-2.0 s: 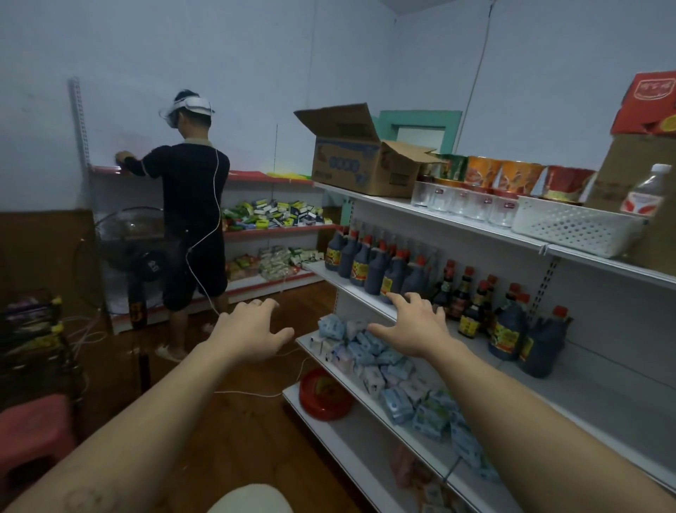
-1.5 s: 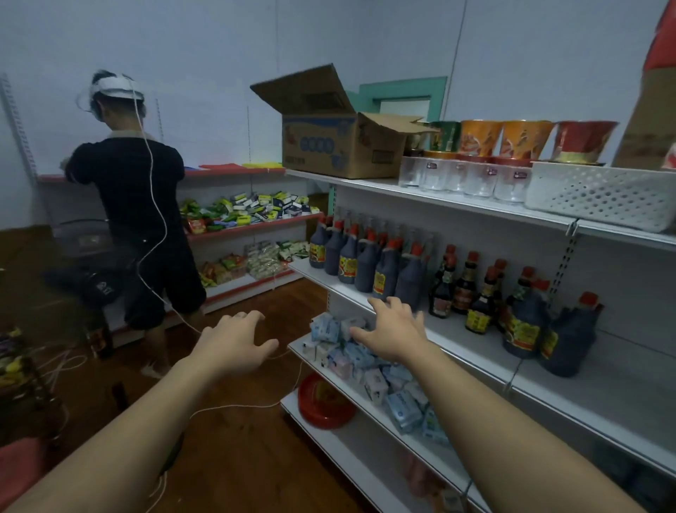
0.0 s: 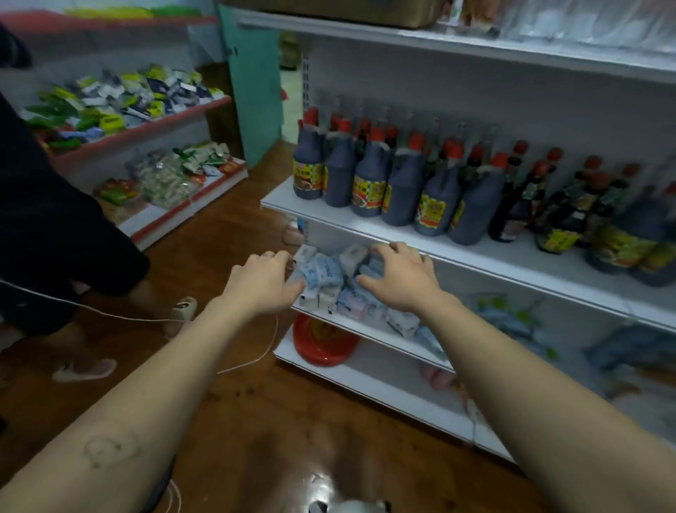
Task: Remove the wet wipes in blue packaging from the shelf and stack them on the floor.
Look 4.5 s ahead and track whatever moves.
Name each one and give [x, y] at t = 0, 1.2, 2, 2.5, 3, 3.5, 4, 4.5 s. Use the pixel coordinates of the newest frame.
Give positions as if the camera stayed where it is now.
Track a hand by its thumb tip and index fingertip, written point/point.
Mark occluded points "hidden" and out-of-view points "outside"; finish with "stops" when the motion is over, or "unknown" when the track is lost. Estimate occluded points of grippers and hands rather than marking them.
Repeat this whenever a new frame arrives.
blue ZERO wipes pack: [308, 271] [308, 271] [308, 271] [308, 271] [308, 271] [312, 275] [313, 270] [284, 361]
blue ZERO wipes pack: [326, 271] [326, 271] [326, 271] [326, 271] [326, 271] [328, 273] [328, 266] [310, 356]
left hand: [306, 277]/[289, 252] [326, 287]/[315, 279] [344, 339]/[337, 324] [340, 369]/[331, 347] [333, 339]/[326, 321] [323, 291]/[315, 265] [321, 284]/[312, 266] [295, 370]/[278, 361]
right hand: [355, 273]/[375, 242] [351, 287]/[362, 276] [367, 339]/[375, 318] [365, 367]/[377, 340] [353, 340]/[359, 318] [321, 288]/[328, 265] [323, 280]/[329, 263] [303, 369]/[313, 348]

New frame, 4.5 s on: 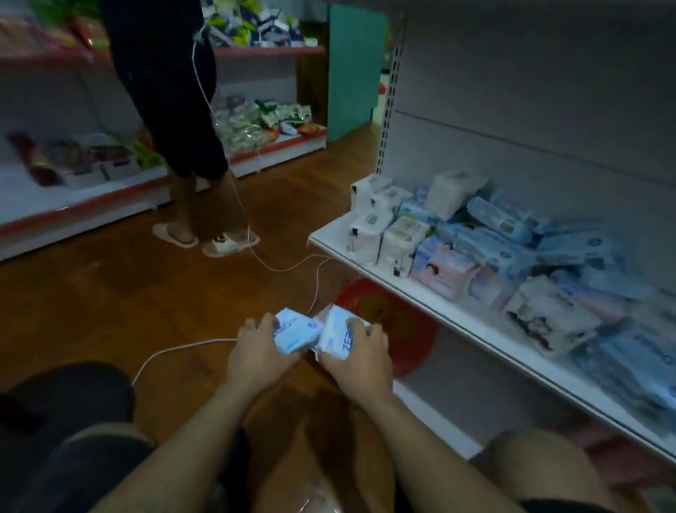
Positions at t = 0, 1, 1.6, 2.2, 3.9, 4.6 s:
blue ZERO wipes pack: [293, 330] [290, 386] stops
blue ZERO wipes pack: [340, 333] [320, 399] stops
white tissue pack: [369, 235] [369, 235] [369, 235] [368, 235] [354, 423] [347, 433]
white and green tissue pack: [402, 244] [402, 244] [402, 244] [401, 239] [377, 435] [380, 439]
left hand: [305, 348]/[279, 323] [297, 411]/[289, 389] [305, 322]/[297, 293] [377, 260]/[371, 211] [361, 449]/[354, 427] [379, 359]/[379, 330]
right hand: [318, 348]/[347, 317] [300, 428]/[311, 404] [318, 338]/[330, 302] [379, 262]/[394, 227] [362, 447]/[366, 421] [389, 381]/[391, 357]

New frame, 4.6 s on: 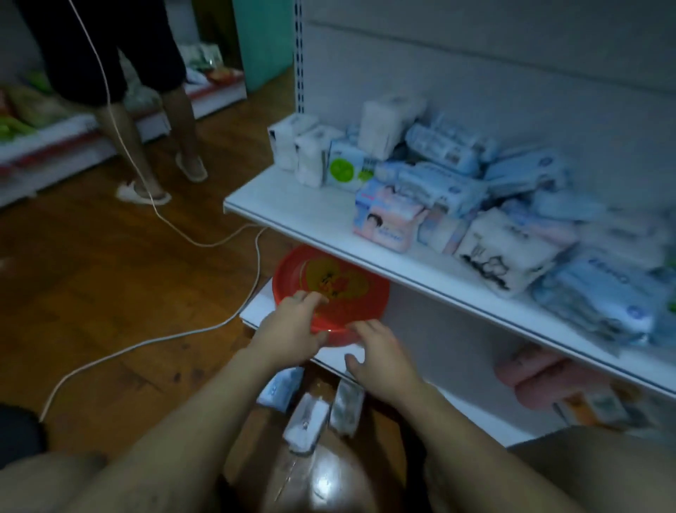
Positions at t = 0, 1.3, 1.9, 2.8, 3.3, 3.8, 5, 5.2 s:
pink and blue pack: [389, 216] [387, 218] [355, 239] [367, 427] [378, 426] [387, 425] stops
pink and blue pack: [444, 230] [435, 223] [442, 253] [423, 472] [428, 457] [431, 446] stops
left hand: [331, 333]/[326, 298] [406, 226]/[377, 185] [367, 259]/[347, 202] [380, 480]/[372, 409] unknown
right hand: [345, 355]/[345, 326] [438, 221]/[452, 194] [444, 243]/[446, 220] [433, 483]/[426, 468] unknown

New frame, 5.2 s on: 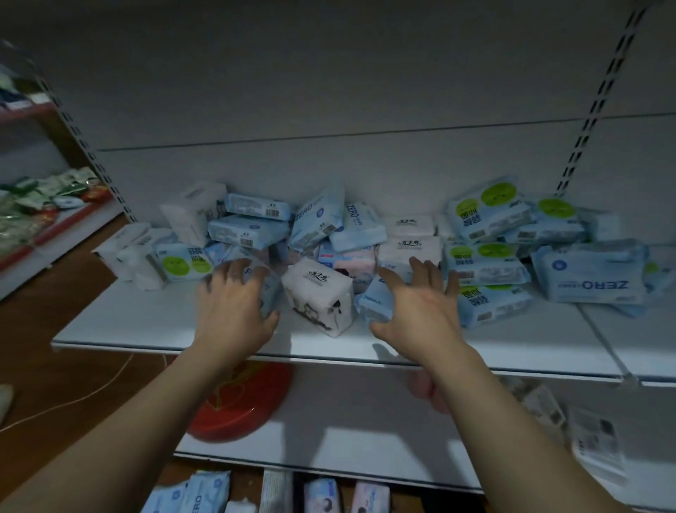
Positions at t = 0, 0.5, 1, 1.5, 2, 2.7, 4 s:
blue ZERO wipes pack: [251, 273] [250, 281] [150, 365] outside [157, 504] outside hidden
blue ZERO wipes pack: [382, 295] [386, 289] [201, 370] [177, 498] [172, 486] [159, 500] hidden
left hand: [275, 313]/[258, 270] [243, 294]/[225, 265] [126, 394]/[107, 330] outside [126, 506]/[127, 496] outside/[143, 487] [344, 303]/[313, 250]
right hand: [370, 318]/[382, 260] [381, 312]/[396, 261] [198, 402]/[221, 339] outside/[203, 479] [153, 498]/[196, 465] [160, 509]/[183, 463] [396, 259]/[406, 224]

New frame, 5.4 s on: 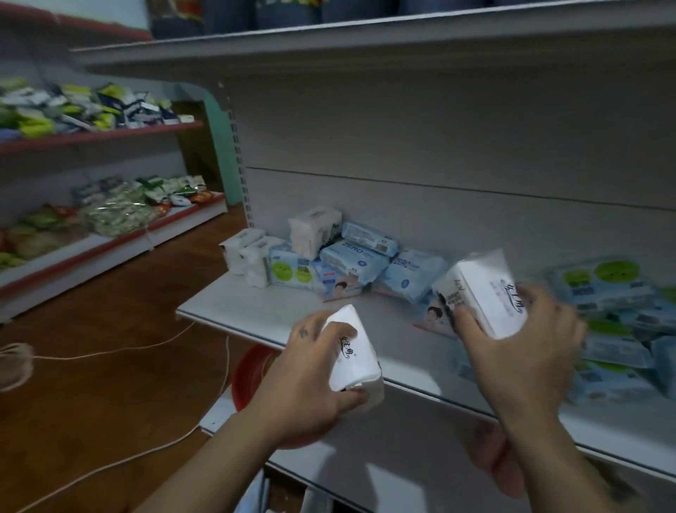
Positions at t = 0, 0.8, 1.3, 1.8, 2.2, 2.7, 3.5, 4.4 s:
white tissue pack with black print: [354, 358] outside outside outside outside outside outside outside
white tissue pack with black print: [482, 295] outside outside outside outside outside outside outside
left hand: [369, 393]/[358, 329] outside/[231, 491] unknown
right hand: [460, 308]/[517, 286] outside unknown

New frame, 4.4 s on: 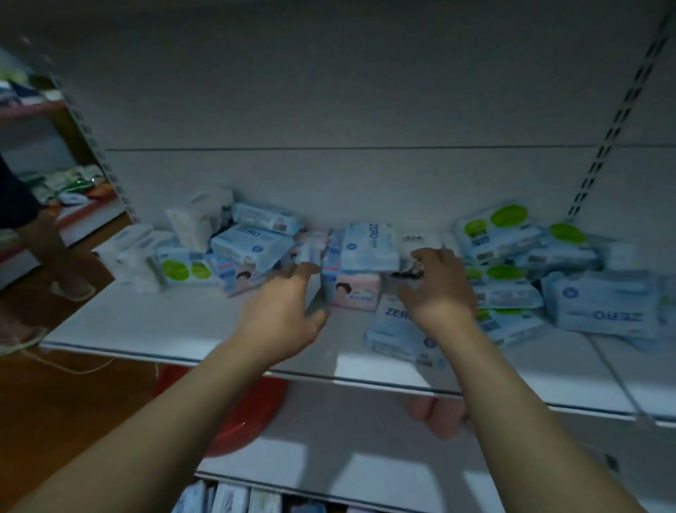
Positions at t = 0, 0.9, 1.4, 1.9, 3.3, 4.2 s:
white tissue pack with black print: [200, 217] [200, 217] [201, 201] [101, 282] outside hidden
white tissue pack with black print: [419, 250] [402, 201] [307, 162] [183, 275] outside hidden
left hand: [328, 305]/[317, 261] [187, 240]/[166, 215] [198, 223]/[182, 190] [119, 320]/[78, 270] outside [386, 364]/[379, 334]
right hand: [402, 281]/[414, 256] [395, 233]/[433, 191] [325, 196]/[339, 143] [175, 308]/[231, 266] outside [446, 360]/[466, 334]

